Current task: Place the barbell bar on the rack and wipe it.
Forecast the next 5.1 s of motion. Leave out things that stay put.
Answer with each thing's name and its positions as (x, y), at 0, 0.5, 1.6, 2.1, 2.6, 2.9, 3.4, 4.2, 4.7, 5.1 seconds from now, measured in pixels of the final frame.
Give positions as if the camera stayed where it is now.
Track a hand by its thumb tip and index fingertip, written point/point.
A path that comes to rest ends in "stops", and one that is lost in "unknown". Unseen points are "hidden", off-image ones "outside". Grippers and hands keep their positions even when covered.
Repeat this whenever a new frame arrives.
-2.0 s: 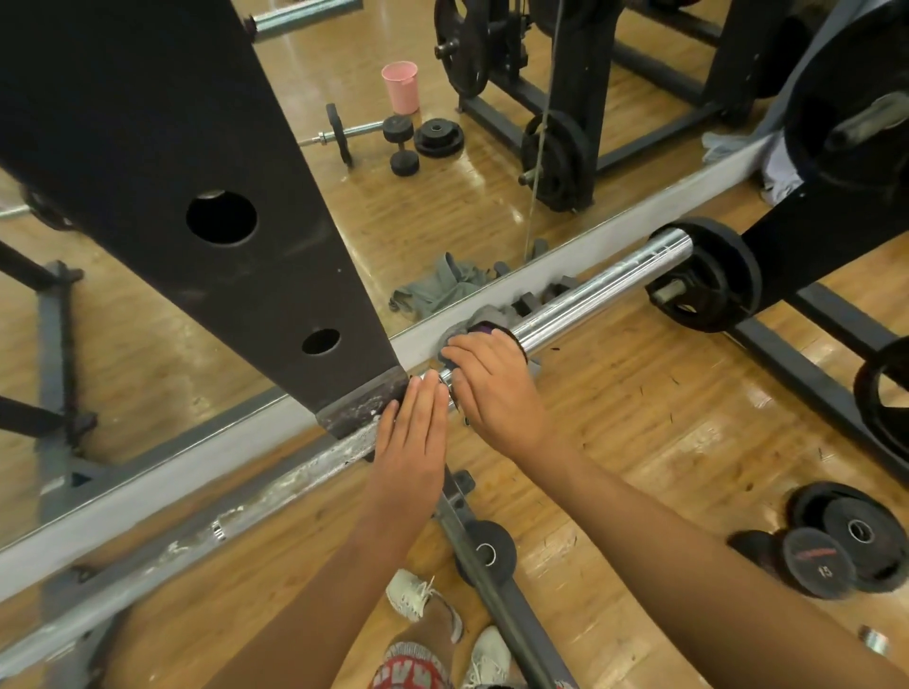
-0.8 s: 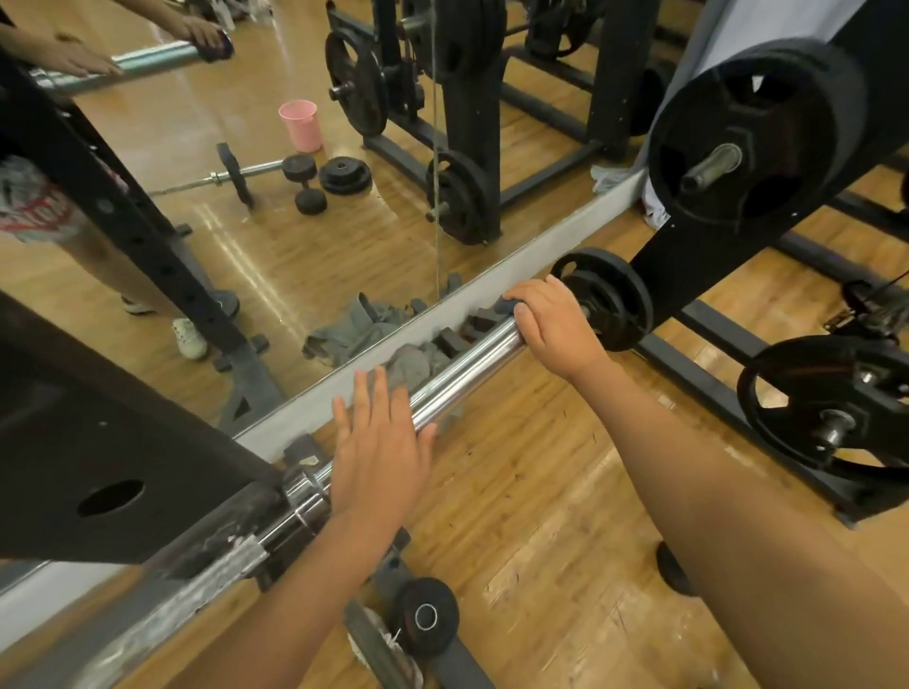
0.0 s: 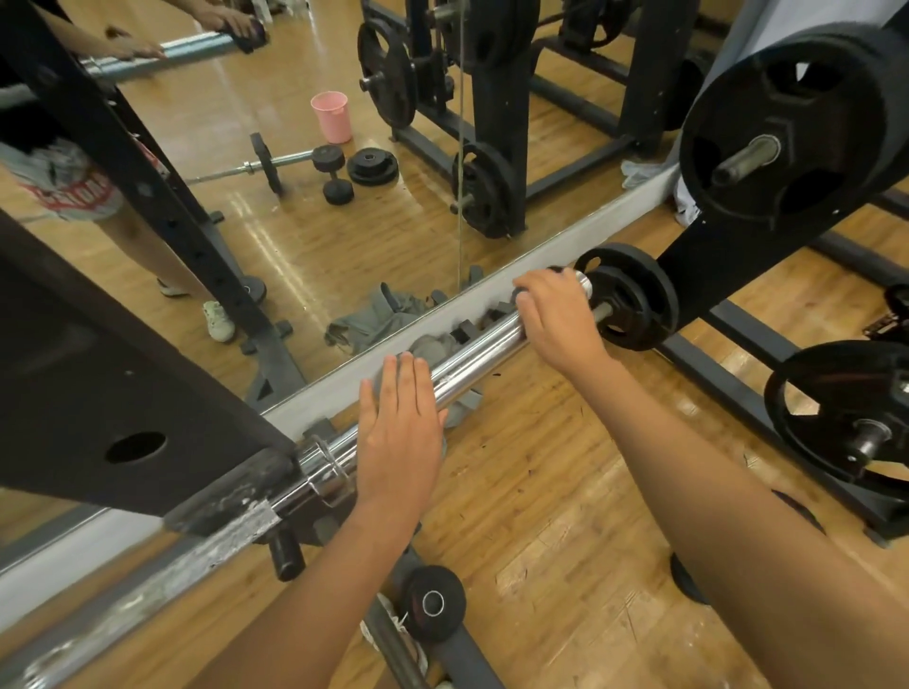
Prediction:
gray and purple cleaning cloth: (543, 281) (527, 292) (548, 282) (548, 277) (546, 280) (538, 283) (535, 286) (531, 288) (546, 281) (556, 275)
left hand: (440, 407)/(409, 359) (440, 407)/(412, 359) (456, 425)/(419, 366) (439, 400)/(412, 364) (440, 399)/(410, 364) (440, 399)/(413, 359) (440, 415)/(421, 361) (432, 408)/(406, 365) (437, 425)/(411, 372) (443, 433)/(415, 377)
right hand: (527, 290)/(516, 291) (526, 303)/(510, 299) (536, 284)/(521, 284) (537, 284)/(523, 285) (534, 283)/(523, 284) (533, 285)/(520, 300) (520, 294)/(510, 303) (510, 297)/(499, 308) (535, 288)/(525, 285) (529, 279)/(520, 298)

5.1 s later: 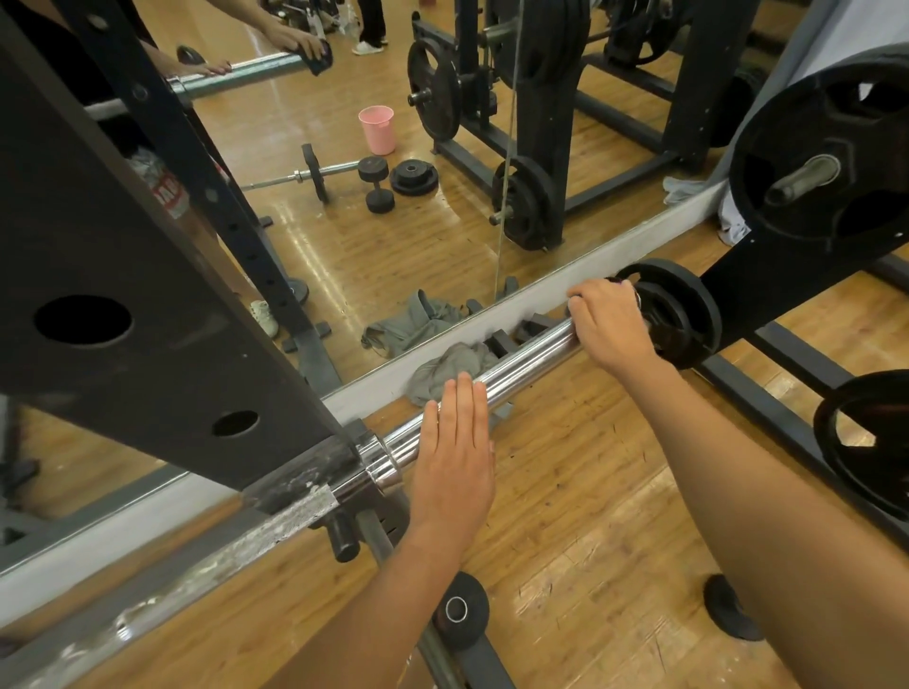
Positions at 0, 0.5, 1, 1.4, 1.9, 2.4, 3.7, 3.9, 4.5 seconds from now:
gray and purple cleaning cloth: (606, 288) (584, 300) (585, 300) (586, 298) (556, 315) (536, 330) (518, 341) (539, 329) (517, 338)
left hand: (489, 435)/(466, 379) (479, 414)/(452, 372) (475, 422)/(451, 378) (482, 435)/(456, 381) (484, 440)/(457, 383) (445, 445)/(426, 396) (462, 469)/(435, 409) (445, 435)/(418, 396) (447, 446)/(418, 402)
right hand: (580, 291)/(568, 309) (561, 303)/(550, 307) (573, 300)/(563, 303) (577, 297)/(567, 303) (541, 321)/(534, 325) (527, 337)/(516, 348) (502, 357)/(493, 355) (519, 335)/(509, 349) (503, 348)/(497, 362)

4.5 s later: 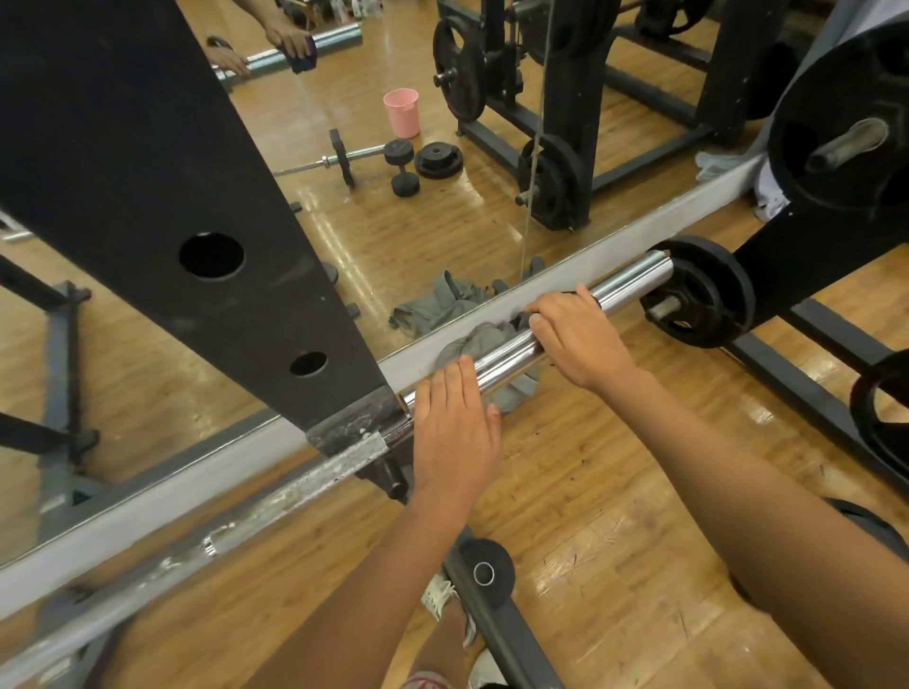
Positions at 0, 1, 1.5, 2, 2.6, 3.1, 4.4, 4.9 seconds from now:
gray and purple cleaning cloth: (552, 303) (538, 315) (551, 309) (544, 313) (535, 318) (534, 318) (495, 343) (483, 350)
left hand: (487, 401)/(460, 362) (496, 418)/(457, 362) (491, 432)/(459, 373) (481, 420)/(446, 361) (486, 450)/(456, 387) (464, 440)/(441, 378) (420, 443)/(420, 383) (428, 439)/(422, 385)
right hand: (540, 312)/(532, 327) (534, 324)/(524, 326) (528, 318)/(519, 323) (537, 312)/(528, 322) (513, 334)/(503, 332) (513, 326)/(505, 336) (475, 360)/(468, 343) (470, 368)/(460, 363)

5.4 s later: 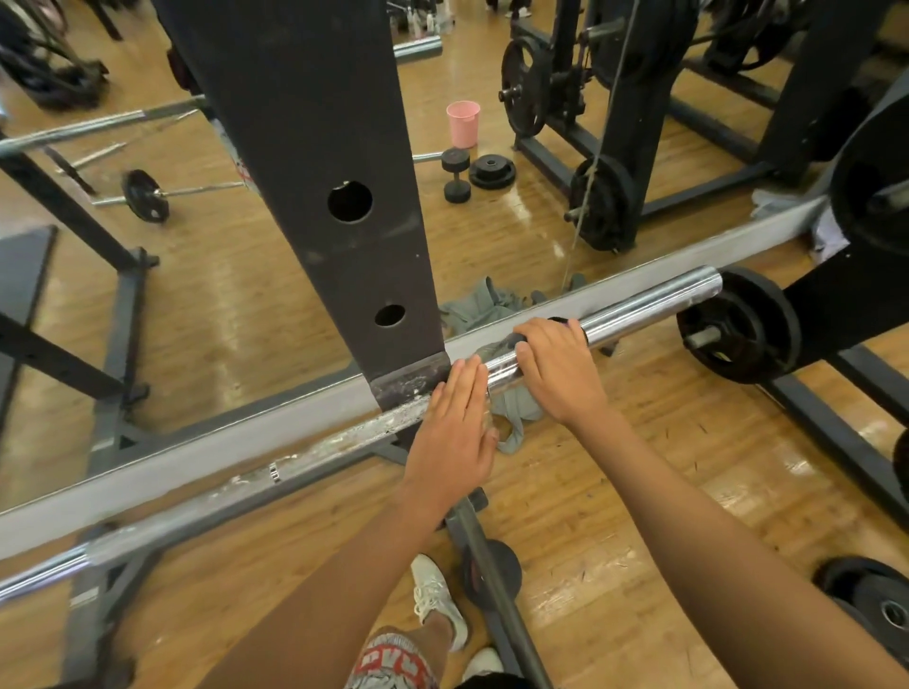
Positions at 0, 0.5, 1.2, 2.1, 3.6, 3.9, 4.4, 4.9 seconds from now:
gray and purple cleaning cloth: (543, 330) (527, 338) (546, 331) (529, 334) (536, 331) (528, 336) (513, 342) (516, 340)
left hand: (491, 425)/(478, 365) (486, 426)/(475, 363) (479, 440)/(479, 377) (472, 445)/(477, 377) (479, 445)/(478, 383) (478, 432)/(475, 367) (477, 438)/(480, 377) (477, 446)/(482, 383)
right hand: (527, 339)/(518, 338) (505, 358)/(497, 349) (519, 343)/(511, 338) (511, 349)/(502, 334) (511, 339)/(501, 339) (510, 359)/(502, 342) (513, 366)/(501, 339) (509, 358)/(495, 349)

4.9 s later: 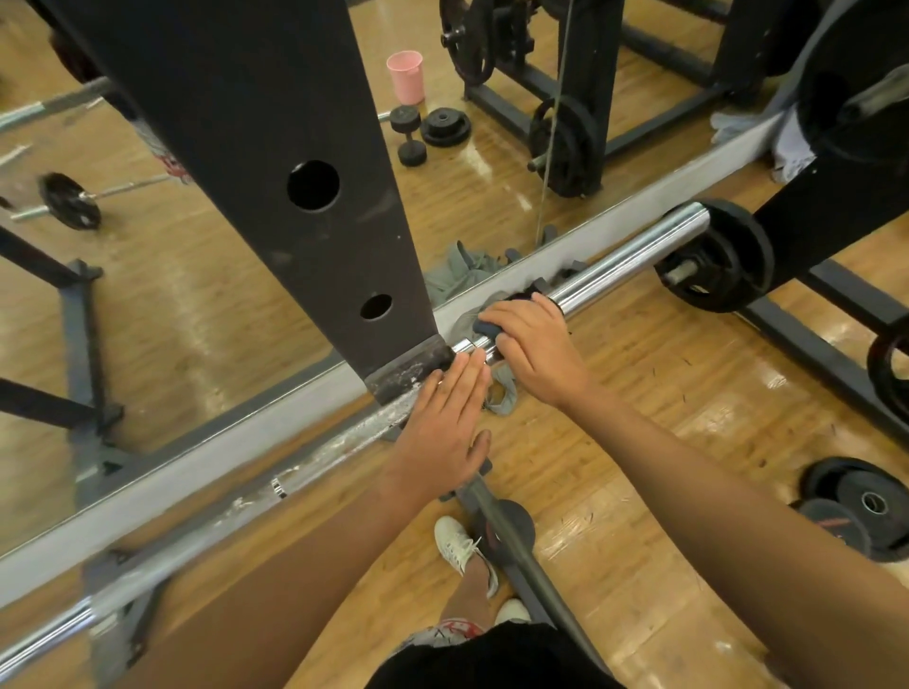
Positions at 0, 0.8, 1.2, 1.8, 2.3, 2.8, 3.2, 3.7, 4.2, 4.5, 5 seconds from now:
gray and purple cleaning cloth: (508, 311) (503, 313) (506, 316) (487, 321) (474, 341) (474, 344) (476, 343) (480, 353) (479, 345) (482, 347) (445, 389)
left hand: (484, 426)/(480, 362) (486, 422)/(473, 354) (479, 430)/(478, 367) (403, 467)/(385, 413) (358, 475)/(331, 423) (357, 487)/(335, 425) (362, 482)/(335, 423) (358, 481)/(329, 426) (358, 485)/(333, 426) (336, 494)/(338, 435) (272, 499)/(316, 454)
right hand: (504, 332)/(487, 323) (506, 333)/(485, 321) (498, 337)/(481, 327) (499, 319)/(482, 317) (458, 370)/(462, 330) (471, 384)/(465, 340) (469, 373)/(461, 335) (476, 396)/(472, 355) (461, 378)/(462, 339) (469, 374)/(473, 336) (429, 424)/(438, 383)

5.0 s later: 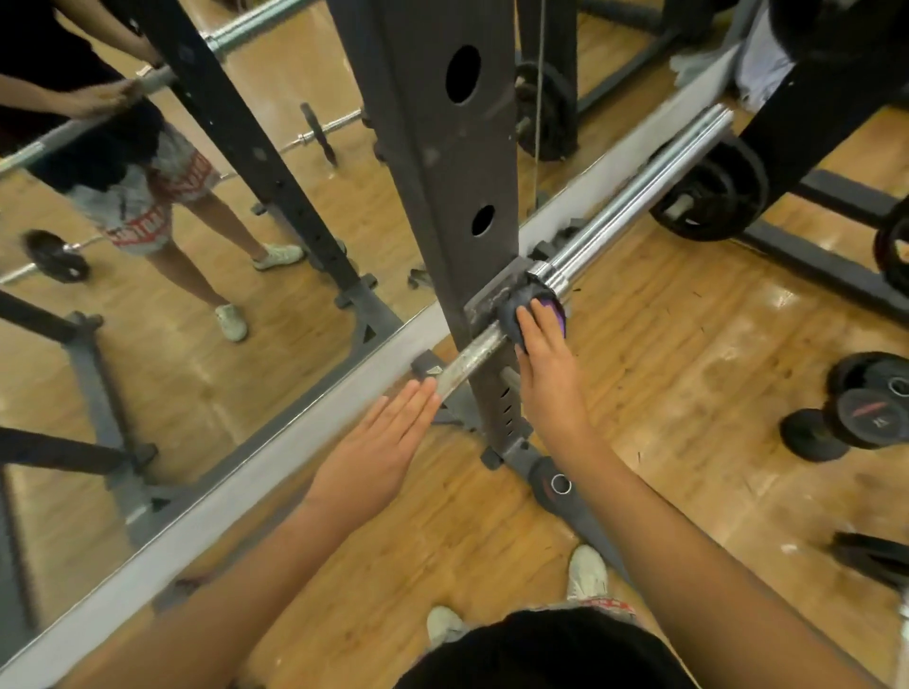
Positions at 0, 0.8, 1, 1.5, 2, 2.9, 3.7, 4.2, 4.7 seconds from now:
gray and purple cleaning cloth: (531, 310) (498, 328) (504, 320) (516, 307) (496, 325) (516, 306) (501, 352) (464, 362) (463, 360)
left hand: (391, 442)/(425, 392) (449, 446)/(410, 405) (448, 443)/(411, 404) (441, 445)/(411, 404) (445, 441)/(412, 404) (446, 452)/(413, 405) (411, 474)/(403, 416) (401, 492)/(399, 424) (402, 491)/(398, 423)
right hand: (522, 346)/(523, 306) (524, 364)/(494, 326) (545, 346)/(510, 310) (547, 348)/(517, 308) (521, 357)/(493, 312) (538, 341)/(512, 301) (478, 384)/(494, 321) (449, 389)/(477, 345) (452, 385)/(480, 340)

